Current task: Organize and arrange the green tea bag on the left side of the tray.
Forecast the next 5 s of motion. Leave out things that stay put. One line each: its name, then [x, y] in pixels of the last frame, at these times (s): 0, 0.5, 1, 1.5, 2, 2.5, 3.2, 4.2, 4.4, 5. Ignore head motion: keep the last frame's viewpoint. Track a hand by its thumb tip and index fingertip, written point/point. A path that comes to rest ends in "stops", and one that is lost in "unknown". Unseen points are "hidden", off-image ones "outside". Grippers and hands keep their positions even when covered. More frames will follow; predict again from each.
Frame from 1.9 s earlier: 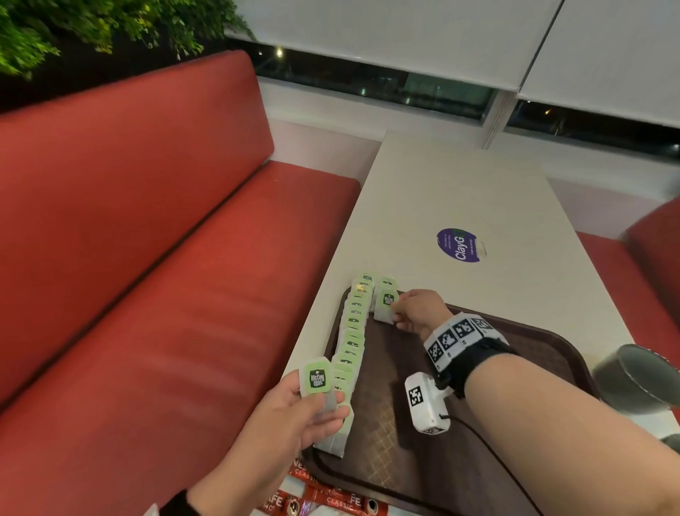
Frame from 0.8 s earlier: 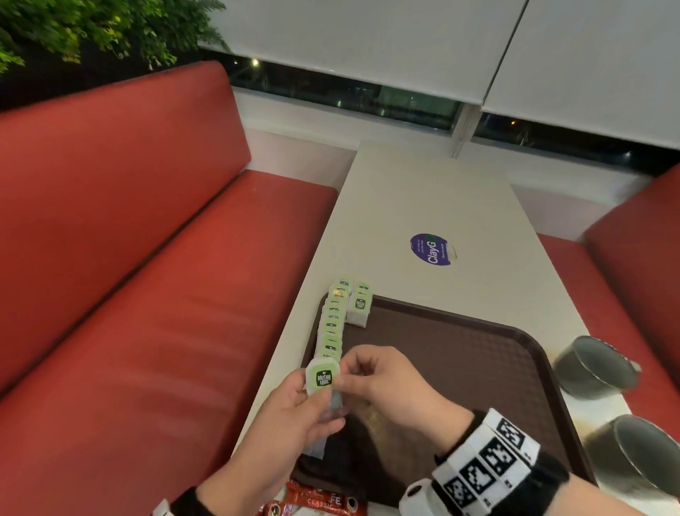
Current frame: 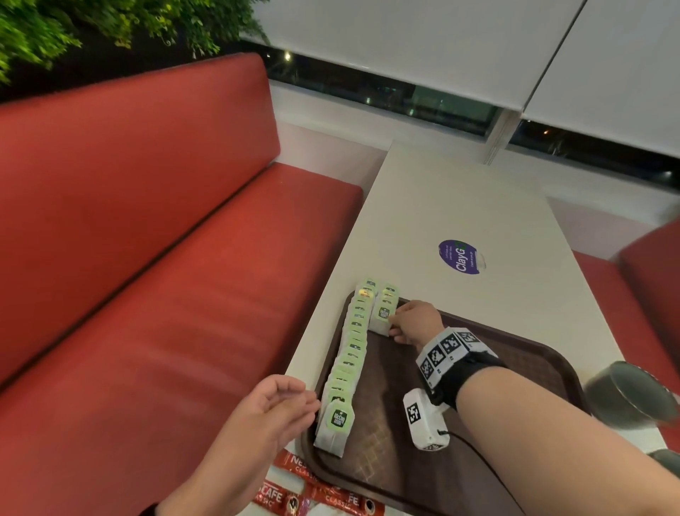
green tea bag: hidden outside outside outside outside outside outside [335, 424] [337, 423] [348, 413]
green tea bag: hidden outside outside outside outside outside outside [312, 402] [314, 400] [328, 390]
green tea bag: hidden hidden hidden hidden outside outside outside [383, 323] [383, 323] [385, 331]
left hand: [304, 397]/[307, 391] [264, 420]/[273, 414] outside outside outside outside outside [339, 416]/[340, 401] [340, 413]/[339, 398] [355, 398]/[352, 386]
right hand: [393, 316]/[395, 312] [564, 418]/[565, 417] outside outside outside outside outside [392, 330]/[391, 320] [394, 333]/[396, 315] [357, 412]/[364, 412]

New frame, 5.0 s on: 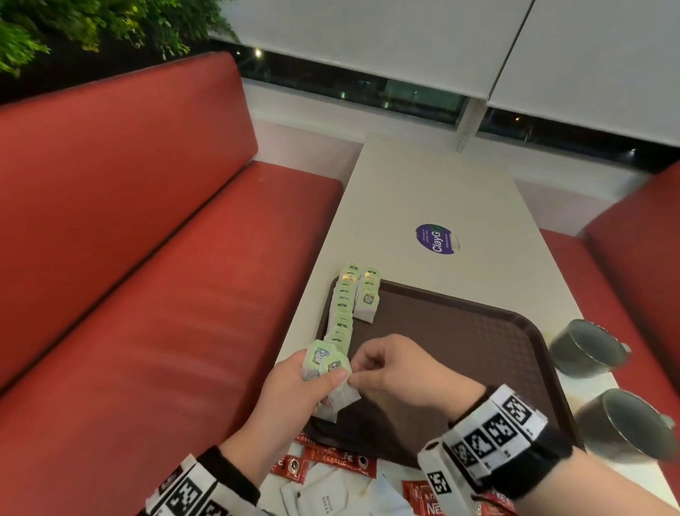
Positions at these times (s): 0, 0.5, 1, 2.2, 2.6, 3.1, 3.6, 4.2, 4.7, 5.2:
green tea bag: [338, 379] [372, 309] [363, 308] hidden hidden hidden hidden hidden hidden hidden
green tea bag: [318, 359] [303, 359] [298, 362] [367, 316] stops
left hand: [343, 365]/[340, 356] [323, 365]/[325, 358] [317, 370]/[320, 362] [317, 364]/[314, 354] [302, 368]/[302, 360] [330, 392]/[335, 386] outside outside outside outside
right hand: [346, 378]/[352, 376] [381, 318]/[384, 318] [374, 316]/[374, 312] [371, 313]/[375, 315] [372, 308]/[383, 300] [597, 461]/[597, 462] outside outside outside outside/[609, 513]

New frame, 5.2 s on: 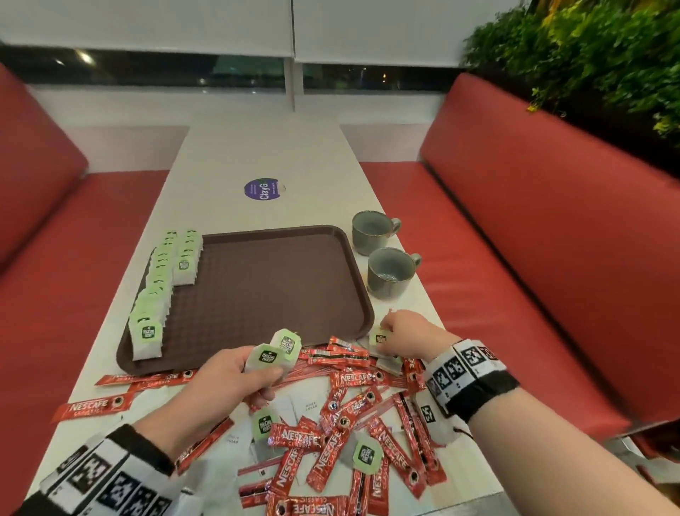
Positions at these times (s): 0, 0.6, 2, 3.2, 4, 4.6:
green tea bag: [380, 340] [382, 338] [220, 320] [179, 278] hidden hidden
green tea bag: [265, 360] [236, 371] [179, 349] [92, 330] [161, 277] [171, 281]
green tea bag: [286, 346] [249, 351] hidden [54, 339] [72, 329] [60, 334]
left hand: [283, 370]/[286, 370] [259, 379]/[262, 368] [213, 340]/[222, 321] [98, 335]/[109, 318] [85, 335]/[106, 319] [79, 334]/[95, 321]
right hand: [376, 346]/[382, 330] [386, 341]/[382, 327] [228, 333]/[231, 334] [192, 276]/[190, 277] [177, 281]/[176, 281] [189, 272]/[188, 269]

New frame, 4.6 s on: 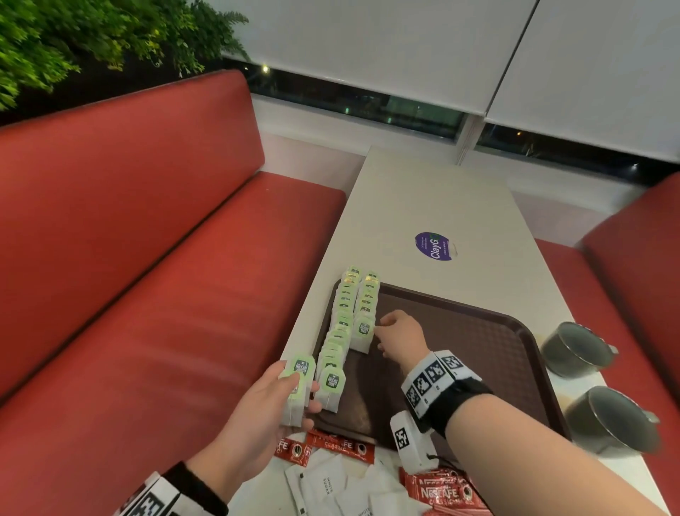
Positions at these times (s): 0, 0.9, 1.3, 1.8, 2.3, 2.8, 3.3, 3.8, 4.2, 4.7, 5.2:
green tea bag: [299, 378] [367, 345] [361, 344] [366, 339] hidden hidden hidden hidden hidden hidden hidden
green tea bag: hidden [296, 393] [297, 390] [332, 364] [363, 360] [359, 355] stops
left hand: [300, 375]/[314, 365] [293, 382]/[302, 382] [295, 379]/[298, 379] [332, 358]/[341, 357] [317, 373]/[319, 370] [266, 381]/[272, 382] outside/[358, 506] outside outside outside [398, 514]/outside
right hand: [377, 326]/[378, 323] [376, 345]/[380, 345] [371, 342]/[376, 338] [330, 372]/[337, 378] [372, 362]/[376, 360] [381, 360]/[382, 357] outside outside outside outside outside

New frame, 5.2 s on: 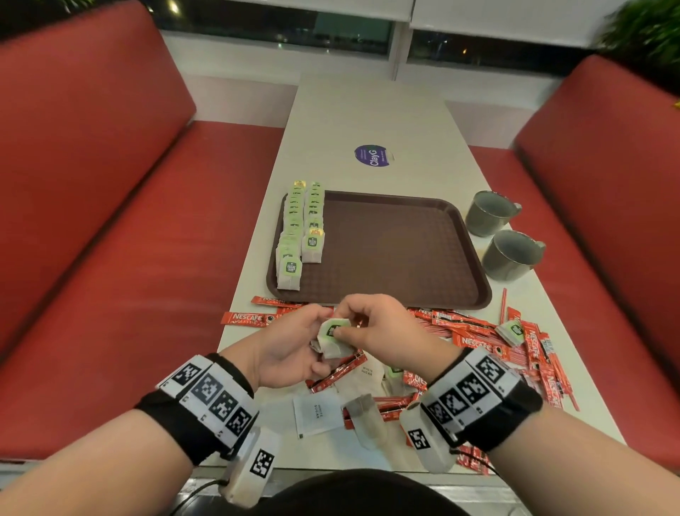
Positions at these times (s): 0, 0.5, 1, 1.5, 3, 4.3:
green tea bag: [319, 345] [309, 331] hidden hidden hidden hidden
green tea bag: [335, 337] [326, 342] [318, 321] [312, 334] hidden hidden
green tea bag: [367, 421] [367, 421] [367, 421] [353, 411] [337, 339] hidden
green tea bag: [395, 378] [395, 378] [395, 378] [395, 378] [406, 350] [442, 343]
green tea bag: [486, 407] [486, 407] [486, 407] [486, 407] hidden [500, 418]
left hand: [341, 315]/[354, 327] [321, 283]/[355, 323] [330, 325]/[343, 324] [333, 343]/[335, 341] [358, 356]/[358, 337] [466, 368]/[445, 347]
right hand: [334, 331]/[336, 330] [326, 339]/[326, 335] [357, 397]/[347, 374] [374, 424]/[358, 423] [405, 345]/[405, 354] [494, 424]/[494, 392]

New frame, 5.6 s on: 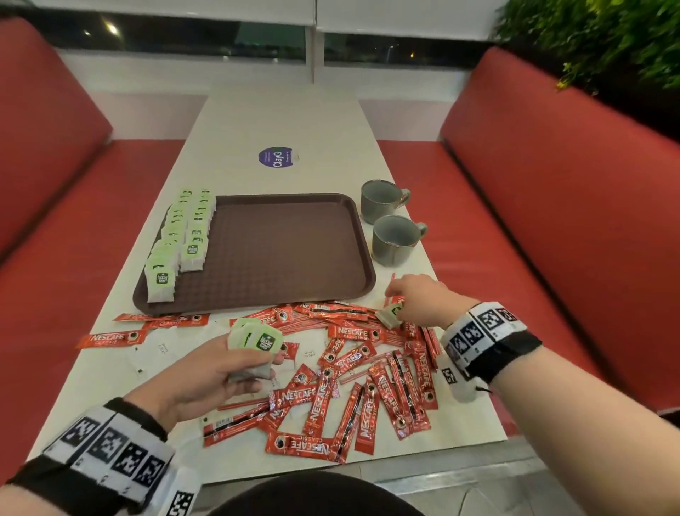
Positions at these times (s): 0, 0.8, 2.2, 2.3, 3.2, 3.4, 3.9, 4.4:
green tea bag: [262, 344] [248, 336] [94, 303] [95, 303] [139, 269] [184, 247] [187, 267] [165, 265]
green tea bag: [391, 314] [394, 252] [186, 259] [184, 260] [155, 246] [155, 246] hidden hidden
left hand: [278, 367]/[281, 350] [267, 349]/[268, 342] [93, 305]/[112, 303] [94, 305]/[111, 302] [125, 278]/[141, 270] [113, 289]/[127, 273] [110, 293]/[122, 279] [124, 285]/[136, 271]
right hand: [399, 309]/[386, 294] [388, 261]/[394, 256] [195, 266]/[194, 264] [192, 266]/[192, 263] [145, 276]/[147, 272] [188, 253]/[191, 251] [193, 270]/[193, 265] [153, 255]/[160, 259]

